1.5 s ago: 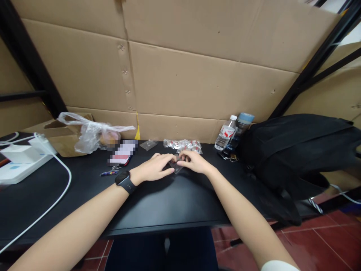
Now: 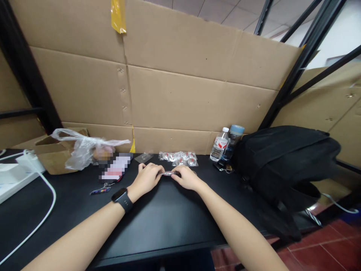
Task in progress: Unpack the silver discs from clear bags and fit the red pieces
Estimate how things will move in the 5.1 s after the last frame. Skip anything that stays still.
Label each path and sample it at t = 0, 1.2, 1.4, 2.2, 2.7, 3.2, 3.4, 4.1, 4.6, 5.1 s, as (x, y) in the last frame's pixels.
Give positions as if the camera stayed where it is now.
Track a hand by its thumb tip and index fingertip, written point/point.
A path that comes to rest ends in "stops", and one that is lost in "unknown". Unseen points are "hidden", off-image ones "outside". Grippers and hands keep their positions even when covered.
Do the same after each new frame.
clear plastic bag: (168, 173) (177, 159) hidden hidden hidden hidden hidden hidden hidden hidden
silver disc pair with red centers: (168, 173) (179, 160) hidden hidden hidden hidden hidden hidden hidden hidden
silver disc: hidden (192, 175) (191, 173) (180, 170) (168, 172) (167, 170) (168, 171) (169, 176) (171, 179) (171, 179)
small red piece: hidden (154, 184) (155, 175) (164, 173) (166, 170) (167, 170) (167, 171) (171, 174) stops
small red piece: hidden hidden (155, 182) (155, 182) (155, 182) (155, 182) (155, 182) (155, 182) (155, 182) (161, 174)
left hand: (161, 173)/(164, 174) (152, 184)/(152, 185) (157, 178)/(156, 180) (165, 174)/(165, 175) (167, 171)/(167, 171) (166, 170)/(166, 171) (167, 172)/(167, 172) (163, 175)/(166, 173) (157, 179)/(156, 181) (161, 175)/(163, 174)
right hand: (172, 175)/(171, 175) (180, 166)/(179, 161) (194, 182)/(190, 173) (181, 178)/(177, 167) (170, 179)/(170, 169) (170, 174)/(170, 172) (170, 173)/(171, 174) (175, 174)/(175, 175) (190, 180)/(186, 169) (190, 182)/(186, 174)

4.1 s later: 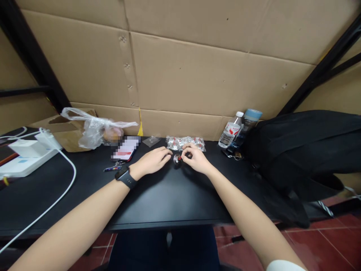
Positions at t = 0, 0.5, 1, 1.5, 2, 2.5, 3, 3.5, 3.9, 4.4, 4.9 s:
silver disc: hidden (198, 159) (196, 160) (196, 160) (177, 152) (176, 153) (179, 153) (178, 153) (176, 155) (176, 158) (172, 160)
small red piece: (163, 164) (163, 164) (169, 157) (170, 155) (172, 152) (174, 154) (176, 153) (177, 152) (174, 156) (176, 160) (173, 160)
left hand: (171, 158)/(173, 157) (165, 162)/(164, 164) (169, 158)/(170, 157) (170, 155)/(170, 156) (174, 152)/(174, 152) (173, 154)/(175, 154) (174, 154)/(175, 154) (175, 155)/(175, 156) (174, 159)/(178, 154) (177, 166)/(180, 155) (173, 166)/(178, 159)
right hand: (182, 158)/(182, 159) (197, 165)/(193, 154) (197, 166)/(194, 158) (199, 167)/(192, 158) (176, 162)/(176, 148) (175, 163)/(178, 150) (185, 148)/(178, 157) (178, 157)/(178, 159) (179, 159)/(179, 161) stops

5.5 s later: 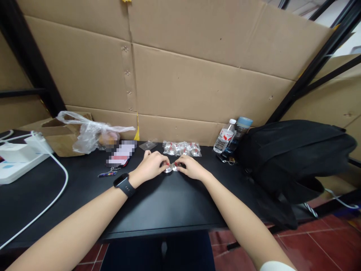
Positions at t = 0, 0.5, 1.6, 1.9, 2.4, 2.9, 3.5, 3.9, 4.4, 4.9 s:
clear plastic bag: (148, 145) (148, 145) (148, 145) (148, 145) (148, 145) (150, 147) (165, 160) (173, 164) stops
silver disc: (175, 167) (174, 160) (174, 159) (175, 158) (178, 157) (186, 154) (186, 160) (188, 170) (190, 167) (187, 169)
silver disc: (168, 169) (170, 160) (172, 159) (173, 159) (176, 157) (185, 154) (184, 160) (187, 172) (190, 169) (186, 171)
small red piece: (167, 165) hidden hidden hidden (172, 158) hidden hidden hidden hidden hidden
left hand: (169, 166)/(168, 167) (168, 161)/(168, 161) (171, 159)/(169, 159) (172, 160)/(170, 160) (168, 155)/(169, 154) (153, 157)/(155, 151) (164, 174)/(168, 173) (173, 183)/(181, 177) stops
right hand: (178, 168)/(175, 165) (176, 161)/(176, 161) (173, 164)/(172, 152) (173, 168)/(172, 152) (176, 167)/(174, 153) (182, 161)/(181, 148) (185, 167)/(182, 156) (188, 177)/(186, 171) (191, 174)/(188, 169) (187, 177)/(185, 170)

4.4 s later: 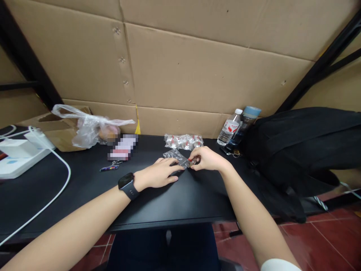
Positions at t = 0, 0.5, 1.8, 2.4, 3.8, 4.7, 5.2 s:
clear plastic bag: (177, 157) (175, 158) (176, 157) (180, 160) (176, 155) (180, 151) (181, 149)
silver disc: (193, 161) (189, 163) (179, 163) (180, 158) (176, 155) (181, 151) (181, 149)
silver disc: (192, 163) (189, 164) (179, 164) (180, 159) (176, 156) (181, 152) hidden
left hand: (177, 178)/(185, 170) (177, 178)/(185, 170) (173, 175)/(183, 173) (171, 167)/(178, 159) (169, 156)/(173, 157) (171, 158)/(176, 154) (169, 164)/(170, 155)
right hand: (194, 167)/(190, 162) (190, 170)/(187, 164) (181, 162)/(184, 158) (181, 160)/(183, 155) (182, 158)/(178, 156) (187, 152)/(184, 147) (190, 161)/(189, 155)

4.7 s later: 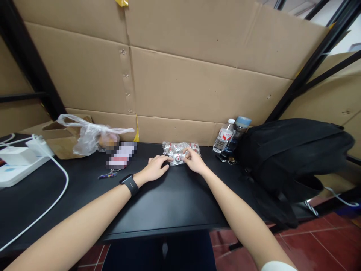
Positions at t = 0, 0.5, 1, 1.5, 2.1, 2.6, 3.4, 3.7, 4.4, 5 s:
clear plastic bag: (177, 158) (178, 157) (178, 157) (178, 157) (177, 158) (176, 158) (178, 149) (176, 154) (157, 139) (150, 142)
silver disc: (178, 158) (178, 157) (178, 157) (178, 157) (177, 158) (176, 159) (178, 166) (175, 169) stops
silver disc: (178, 159) hidden hidden hidden hidden hidden (178, 165) stops
left hand: (168, 165)/(173, 161) (166, 171)/(168, 162) (150, 198)/(155, 182) (147, 201)/(152, 186) (172, 161)/(176, 155) (170, 162)/(174, 158) (174, 156)/(176, 157) (172, 153)/(170, 148) (156, 148)/(160, 148) (167, 152)/(170, 149)
right hand: (184, 159)/(181, 155) (187, 168)/(186, 162) (204, 196)/(202, 182) (205, 195)/(203, 184) (181, 159)/(175, 155) (178, 162)/(175, 160) (184, 149)/(184, 144) (181, 152)/(182, 152) (185, 156)/(182, 151) (190, 148)/(187, 149)

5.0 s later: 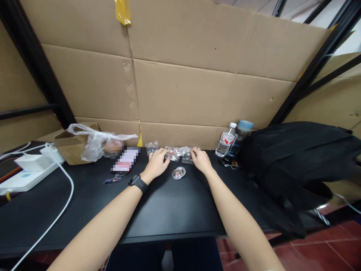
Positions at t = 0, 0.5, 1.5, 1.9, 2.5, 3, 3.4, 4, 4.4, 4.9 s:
clear plastic bag: (188, 157) (181, 166) (178, 152) (155, 149) (149, 147) stops
silver disc: (189, 157) (180, 170) (171, 180) stops
silver disc: (190, 157) (182, 167) (174, 163) stops
clear plastic bag: hidden hidden hidden (187, 153) (186, 156) (180, 164) (182, 168) (180, 169) (179, 166) (179, 156)
silver disc: hidden hidden hidden hidden hidden (181, 168) (184, 172) (180, 174) (178, 175) (180, 186)
left hand: (170, 157)/(172, 154) (178, 163)/(179, 164) (174, 159)/(178, 158) (159, 155)/(159, 153) (156, 153)/(156, 151) (179, 165)/(180, 157) (180, 170)/(181, 163) (178, 163)/(179, 162) (177, 160)/(177, 160) (173, 155)/(170, 150)
right hand: (192, 152)/(189, 154) (186, 155)/(184, 156) (185, 152)/(187, 146) (179, 159)/(172, 155) (186, 161)/(184, 159) (185, 157)/(182, 156) (183, 161)/(182, 158) (184, 162)/(185, 159) (184, 159)/(184, 157) (183, 159)/(184, 151)

